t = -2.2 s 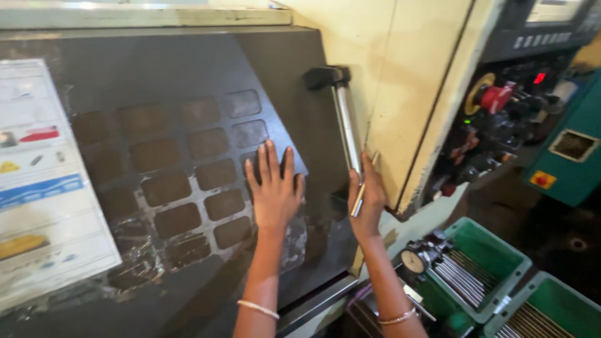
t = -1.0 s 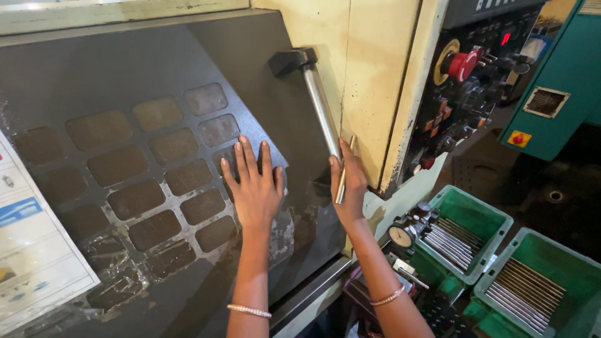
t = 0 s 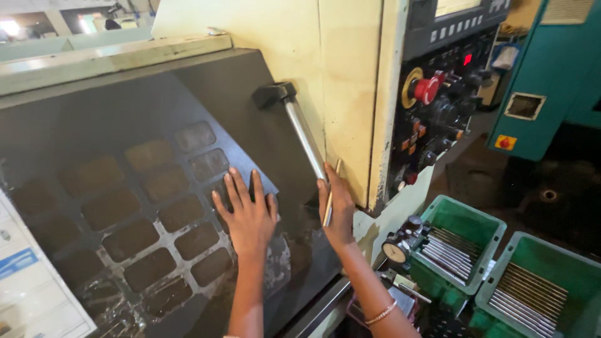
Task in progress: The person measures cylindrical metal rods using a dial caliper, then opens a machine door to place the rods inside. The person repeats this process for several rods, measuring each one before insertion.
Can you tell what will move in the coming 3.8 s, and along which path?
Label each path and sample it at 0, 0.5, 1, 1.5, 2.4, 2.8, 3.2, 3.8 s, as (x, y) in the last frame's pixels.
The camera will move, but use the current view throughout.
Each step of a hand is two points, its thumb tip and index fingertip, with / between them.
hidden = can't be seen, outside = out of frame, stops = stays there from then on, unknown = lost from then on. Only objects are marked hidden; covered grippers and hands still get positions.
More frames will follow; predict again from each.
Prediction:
left hand: (269, 194)/(252, 171) (269, 197)/(253, 174) (271, 200)/(256, 178) (272, 200)/(256, 177) (286, 207)/(279, 181) (286, 204)/(257, 176) stops

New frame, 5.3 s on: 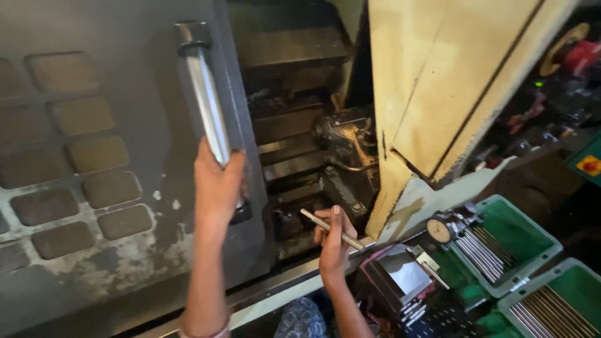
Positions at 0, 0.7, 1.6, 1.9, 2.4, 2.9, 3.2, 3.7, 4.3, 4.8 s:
dark sliding machine door with grid window and handle: (61, 141) outside outside outside outside outside outside outside outside outside
steel rod: (332, 229) (235, 190) (182, 152) (176, 157) (152, 161) (155, 162) (156, 163) (153, 161) (148, 164) (166, 163)
steel rod: hidden (124, 165) (147, 156) (141, 164) (142, 154) (154, 164) (158, 151) (156, 150) (146, 162) (176, 227)
left hand: (240, 151)/(230, 146) (14, 200)/outside outside outside outside outside outside outside outside outside/(2, 181)
right hand: (339, 207)/(318, 216) (211, 177)/(204, 196) (180, 122)/(168, 132) (162, 130)/(150, 142) (147, 143)/(158, 146) (150, 149)/(154, 148) (154, 149)/(157, 149) (152, 147)/(155, 148) (143, 139)/(148, 145) (173, 207)/(174, 206)

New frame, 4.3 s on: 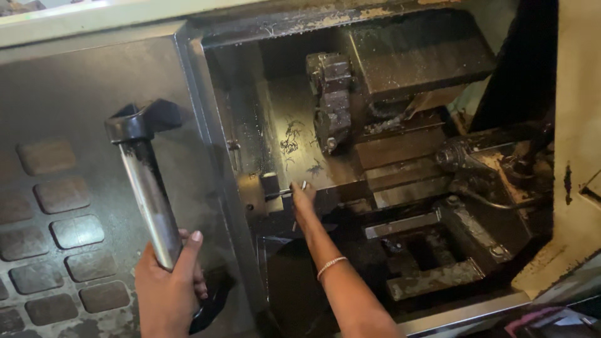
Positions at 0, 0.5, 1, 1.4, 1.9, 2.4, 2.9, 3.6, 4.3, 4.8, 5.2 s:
dark sliding machine door with grid window and handle: (23, 221) (60, 235) (137, 275) (267, 245) (409, 194) (486, 171) (531, 157) (536, 141) (542, 147) stops
steel rod: (280, 193) (296, 193) (296, 193) hidden hidden hidden hidden hidden hidden hidden hidden
steel rod: (300, 203) (336, 283) outside outside outside outside outside outside outside outside outside
left hand: (197, 235)/(188, 237) (214, 261)/(210, 237) (282, 269)/(270, 264) (393, 240)/(370, 236) (586, 192)/(549, 187) outside outside outside outside outside outside
right hand: (289, 173)/(291, 179) (318, 250)/(318, 248) (453, 299)/(463, 302) outside outside outside outside outside outside outside outside

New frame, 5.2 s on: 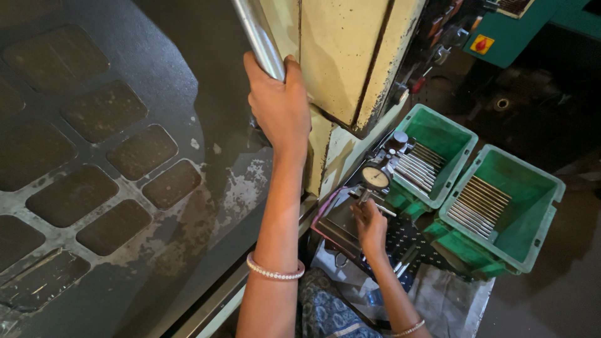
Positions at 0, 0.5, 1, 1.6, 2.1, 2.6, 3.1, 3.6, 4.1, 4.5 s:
steel rod: (364, 199) (360, 218) (360, 208) (364, 199) (388, 197) (377, 199) (393, 243) (350, 271) (353, 263) (338, 275)
small yellow and black snap gauge: (373, 198) (373, 198) (373, 198) (373, 198) (373, 198) (369, 195) (365, 231) (321, 273) (329, 268) (319, 303)
left hand: (290, 57)/(274, 62) (290, 57)/(274, 63) (291, 58)/(276, 64) (293, 56)/(277, 62) (295, 58)/(278, 65) (297, 63)/(277, 67) (331, 145)/(283, 124) (296, 279)/(310, 266) (333, 269)/(340, 276) (321, 272)/(334, 286)
right hand: (355, 211)/(359, 205) (350, 229)/(352, 223) (353, 223)/(356, 216) (355, 211)/(358, 205) (387, 200)/(391, 193) (372, 203)/(384, 204) (384, 245)/(384, 238) (342, 279)/(341, 279) (344, 275)/(344, 266) (353, 284)/(351, 275)

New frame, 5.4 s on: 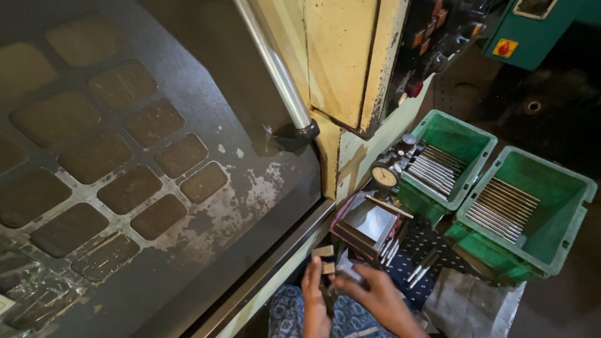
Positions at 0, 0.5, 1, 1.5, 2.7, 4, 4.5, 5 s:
steel rod: (351, 273) (326, 282) (362, 247) (349, 257) (357, 249) (346, 251) (380, 195) (380, 201)
small yellow and black snap gauge: (325, 265) (310, 260) (318, 289) (326, 296) (331, 297) (341, 272) (383, 199) (382, 198)
left hand: (316, 260)/(325, 259) (307, 261)/(313, 256) (310, 257)/(323, 268) (324, 259)/(334, 273) (327, 259)/(337, 270) (320, 259)/(324, 248) (326, 267)/(327, 257) (328, 267)/(330, 259)
right hand: (341, 285)/(342, 283) (330, 294)/(335, 284) (361, 258)/(362, 269) (366, 266)/(357, 258) (347, 260)/(351, 264) (346, 268)/(351, 267) (381, 201)/(389, 198) (384, 208)/(387, 201)

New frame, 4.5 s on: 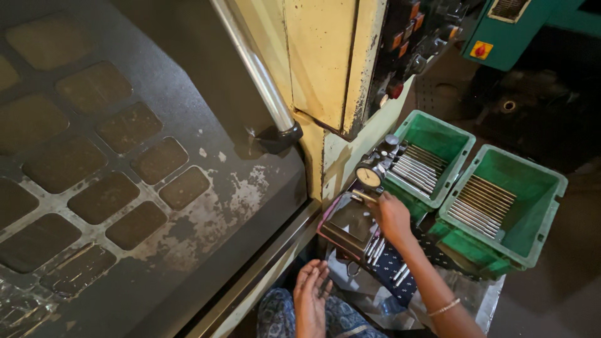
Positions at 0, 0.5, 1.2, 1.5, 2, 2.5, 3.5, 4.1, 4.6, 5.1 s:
steel rod: (366, 197) (366, 203) (363, 223) (366, 205) (365, 201) (402, 203) (418, 254) (421, 249) (397, 247) (369, 258)
pair of steel rods: (402, 274) (402, 274) (402, 274) (402, 274) (402, 274) (402, 274) (410, 271) (409, 273) (390, 257) (368, 267)
left hand: (315, 270)/(316, 260) (317, 270)/(318, 263) (314, 275)/(318, 270) (319, 274)/(323, 268) (319, 272)/(323, 266) (319, 271)/(322, 265) (363, 262)/(368, 260) (355, 274)/(360, 271) (370, 276)/(363, 262) (369, 274)/(369, 260)
right hand: (367, 202)/(375, 200) (371, 210)/(373, 203) (357, 230)/(361, 227) (358, 220)/(363, 217) (358, 210)/(362, 207) (394, 193)/(388, 193) (398, 249)/(417, 256) (404, 241)/(414, 252) (396, 230)/(387, 237) (377, 248)/(368, 256)

